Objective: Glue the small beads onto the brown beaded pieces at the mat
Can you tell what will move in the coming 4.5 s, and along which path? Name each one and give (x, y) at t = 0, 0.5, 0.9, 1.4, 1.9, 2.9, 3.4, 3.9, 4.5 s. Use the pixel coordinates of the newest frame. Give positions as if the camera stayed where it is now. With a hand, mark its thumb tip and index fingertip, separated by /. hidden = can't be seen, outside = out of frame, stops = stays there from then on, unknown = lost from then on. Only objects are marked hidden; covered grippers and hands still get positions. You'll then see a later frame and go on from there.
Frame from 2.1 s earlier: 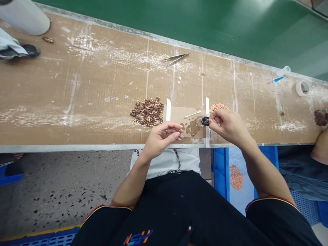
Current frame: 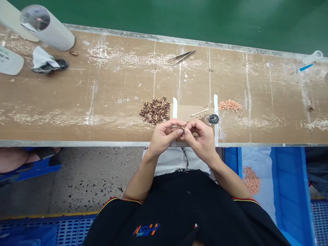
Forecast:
brown beaded piece: (183, 128) (184, 130) (187, 131) (189, 132) (191, 132) (191, 133) (199, 136) (277, 126) (311, 112)
left hand: (186, 130)/(186, 126) (187, 132)/(187, 125) (188, 134)/(187, 127) (187, 135)/(188, 129) (186, 134)/(188, 130) (187, 136)/(186, 133) (183, 138)/(186, 131) (143, 120)/(143, 118) (129, 124)/(125, 124)
right hand: (182, 130)/(186, 133) (182, 132)/(186, 134) (181, 134)/(187, 136) (185, 134)/(189, 135) (186, 133)/(190, 137) (187, 135)/(190, 139) (196, 137)/(199, 143) (273, 128)/(274, 132) (299, 117)/(301, 115)

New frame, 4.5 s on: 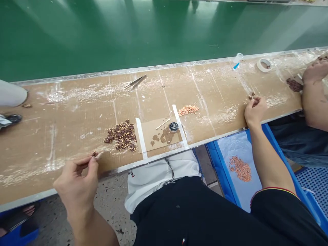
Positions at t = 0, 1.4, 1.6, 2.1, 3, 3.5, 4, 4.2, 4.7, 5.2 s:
brown beaded piece: (95, 154) (159, 141) (154, 138) (152, 141) stops
small orange bead: hidden hidden hidden hidden hidden (198, 121) (181, 125) (179, 124) stops
left hand: (96, 158)/(92, 159) (158, 143)/(161, 137) (155, 140)/(156, 132) (153, 143)/(155, 134) (149, 142)/(152, 133) (149, 143)/(153, 134) (150, 144)/(154, 135) stops
right hand: (248, 104)/(248, 102) (200, 120)/(199, 122) (200, 122)/(201, 124) (198, 120)/(200, 124) (199, 120)/(200, 124) (198, 121)/(201, 123) (184, 125)/(186, 126) (180, 125)/(183, 126) stops

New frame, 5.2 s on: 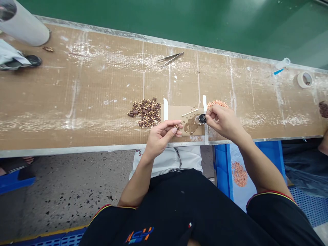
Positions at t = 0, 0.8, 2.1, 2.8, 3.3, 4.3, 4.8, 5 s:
brown beaded piece: (178, 126) (181, 130) (183, 135) (185, 131) (182, 132) (282, 108) stops
brown beaded piece: hidden hidden hidden hidden hidden (136, 119) (153, 126) (181, 125)
small orange bead: (206, 116) (181, 131) hidden hidden hidden hidden hidden hidden
left hand: (178, 129)/(181, 123) (181, 133)/(181, 127) (183, 137)/(183, 130) (183, 133)/(183, 131) (181, 135)/(181, 131) (137, 121)/(134, 123) (156, 124)/(149, 123) (182, 125)/(182, 122)
right hand: (207, 116)/(210, 119) (182, 130)/(183, 136) (176, 136)/(182, 138) (182, 130)/(183, 137) (179, 135)/(183, 138) (281, 112)/(283, 110) (244, 114)/(244, 113) (227, 116)/(226, 116)

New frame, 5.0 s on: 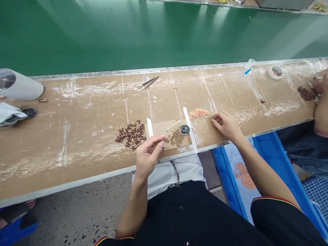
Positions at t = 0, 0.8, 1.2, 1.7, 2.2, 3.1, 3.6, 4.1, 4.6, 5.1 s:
small orange bead: hidden hidden hidden hidden hidden hidden hidden hidden (203, 121) (191, 127)
left hand: (164, 141)/(165, 138) (161, 144)/(163, 139) (161, 145)/(164, 140) stops
right hand: (212, 120)/(212, 121) (211, 122)/(209, 123) (206, 122)/(209, 124) (209, 123)/(209, 126) (208, 122)/(210, 126) (204, 122)/(205, 127) (203, 123)/(204, 127) (204, 122)/(205, 126) (205, 122)/(207, 123) (193, 127)/(196, 129)

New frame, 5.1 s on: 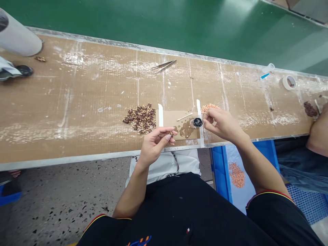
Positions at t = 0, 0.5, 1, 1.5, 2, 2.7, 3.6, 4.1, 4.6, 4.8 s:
brown beaded piece: (172, 134) (172, 135) (172, 134) (173, 135) (173, 138) (173, 139) (174, 140) (175, 143) (176, 139) (177, 139)
small orange bead: (203, 120) (200, 120) (200, 120) (201, 120) (187, 141) (176, 139) hidden hidden hidden hidden
left hand: (172, 135)/(174, 130) (172, 136)/(176, 132) (172, 136)/(176, 131) (173, 137)/(176, 133) (174, 139)/(174, 136) (176, 142)/(175, 137) (176, 143)/(175, 139) (180, 144)/(178, 143) (178, 142)/(178, 139) (178, 142)/(178, 138)
right hand: (205, 121)/(208, 124) (202, 121)/(205, 124) (202, 121)/(205, 123) (202, 121)/(205, 123) (188, 139)/(190, 144) (176, 138)/(177, 144) (174, 141)/(177, 146) (173, 144)/(180, 147) (175, 142)/(178, 143) (174, 141)/(178, 145)

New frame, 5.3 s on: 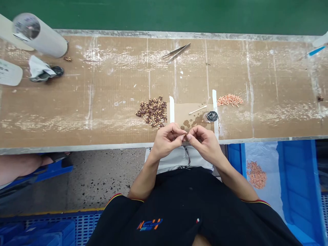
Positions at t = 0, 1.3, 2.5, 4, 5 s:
brown beaded piece: hidden (142, 119) (181, 123) stops
small orange bead: hidden hidden hidden (244, 111) (219, 114)
left hand: (188, 137)/(183, 137) (144, 117)/(138, 122) (182, 127)/(185, 116) (182, 127)/(185, 116) (183, 127)/(185, 120)
right hand: (183, 135)/(190, 139) (314, 97)/(309, 96) (236, 106)/(235, 111) (243, 114)/(247, 116) (221, 115)/(226, 117)

